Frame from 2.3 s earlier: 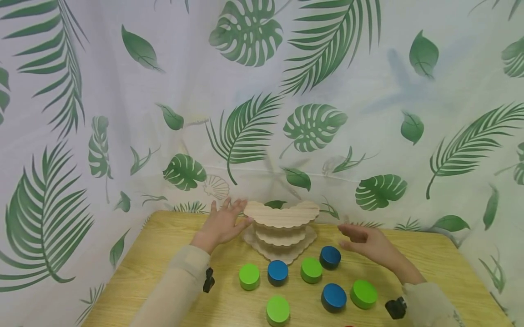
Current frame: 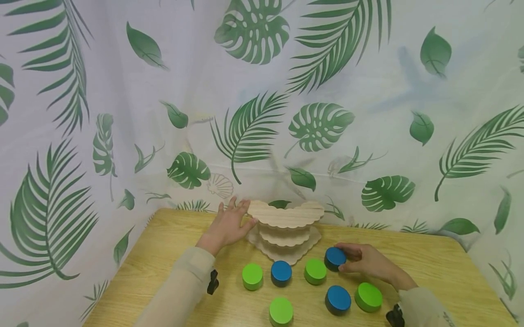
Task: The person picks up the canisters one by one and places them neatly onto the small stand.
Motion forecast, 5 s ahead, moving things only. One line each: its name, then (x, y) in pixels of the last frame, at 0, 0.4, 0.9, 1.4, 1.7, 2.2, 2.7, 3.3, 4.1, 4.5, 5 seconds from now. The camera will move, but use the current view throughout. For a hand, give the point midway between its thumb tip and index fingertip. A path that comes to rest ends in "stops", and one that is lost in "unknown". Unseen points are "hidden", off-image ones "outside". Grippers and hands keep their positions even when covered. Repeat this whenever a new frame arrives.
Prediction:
blue round canister: (335, 259) (336, 255) (335, 247) (322, 232) (317, 222) (303, 214) (286, 209) (272, 203) (260, 203) stops
right hand: (338, 248) (339, 244) (339, 237) (328, 223) (323, 215) (309, 207) (294, 202) (279, 198) (269, 197) (269, 197) (276, 196)

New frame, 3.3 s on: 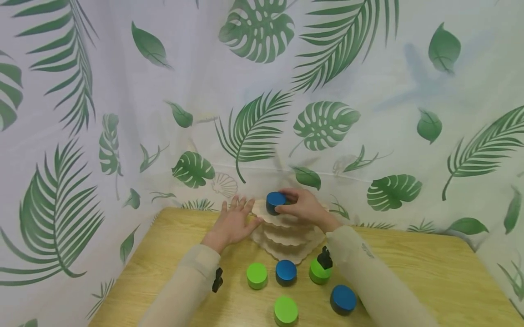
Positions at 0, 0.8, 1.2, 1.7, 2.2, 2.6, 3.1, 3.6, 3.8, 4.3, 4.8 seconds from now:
blue round canister: (276, 203) (264, 202) stops
right hand: (284, 197) (273, 196) (274, 197) (281, 195) (307, 204) (333, 221) (366, 248) (376, 271) (378, 277) (378, 282) (376, 283)

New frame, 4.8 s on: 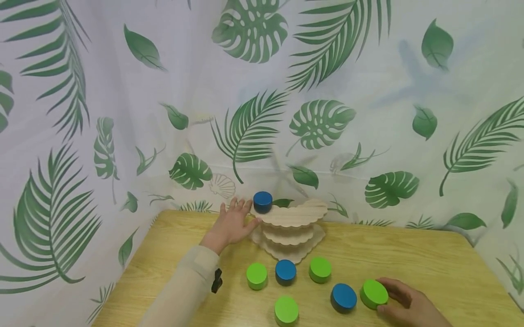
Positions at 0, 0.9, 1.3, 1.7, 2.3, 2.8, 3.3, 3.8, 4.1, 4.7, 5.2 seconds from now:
green round canister: (374, 294) (374, 294) (372, 280) (355, 255) (338, 233) (319, 216) (303, 209) (292, 208) (287, 207) (283, 205) (281, 206)
right hand: (375, 281) (375, 280) (373, 266) (357, 243) (342, 225) (324, 211) (311, 203) (299, 202) (295, 203) (291, 201) (289, 202)

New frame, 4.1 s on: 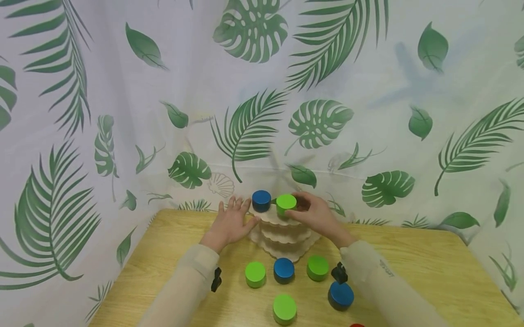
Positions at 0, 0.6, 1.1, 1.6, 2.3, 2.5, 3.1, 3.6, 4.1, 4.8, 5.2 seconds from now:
right hand: (293, 201) (290, 200) (287, 201) (287, 202) (291, 199) (296, 199) (320, 209) (334, 237) (345, 260) (345, 273) (344, 275)

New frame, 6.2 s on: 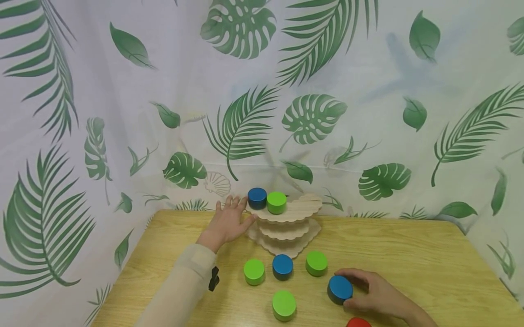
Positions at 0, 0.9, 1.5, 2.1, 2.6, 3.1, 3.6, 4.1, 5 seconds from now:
blue round canister: (340, 290) (341, 273) (332, 249) (325, 226) (319, 213) (311, 208) (307, 210) (302, 207) (298, 203)
right hand: (341, 275) (342, 259) (333, 238) (328, 218) (322, 206) (315, 203) (310, 203) (307, 201) (303, 197)

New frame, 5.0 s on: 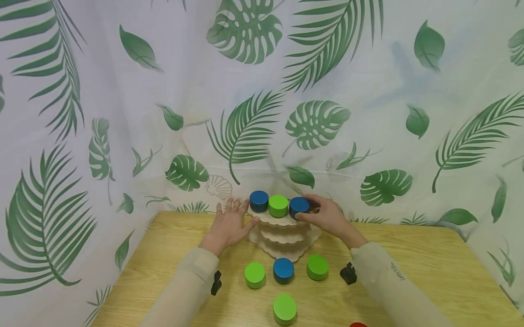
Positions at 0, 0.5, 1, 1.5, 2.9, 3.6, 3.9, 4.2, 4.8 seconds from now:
green round canister: (317, 267) (317, 267) (317, 267) (317, 267) (317, 267) (317, 269) (317, 268) (317, 268) (324, 255)
right hand: (304, 202) (304, 203) (308, 201) (321, 210) (318, 255) (318, 258) (318, 258) (318, 257) (323, 245)

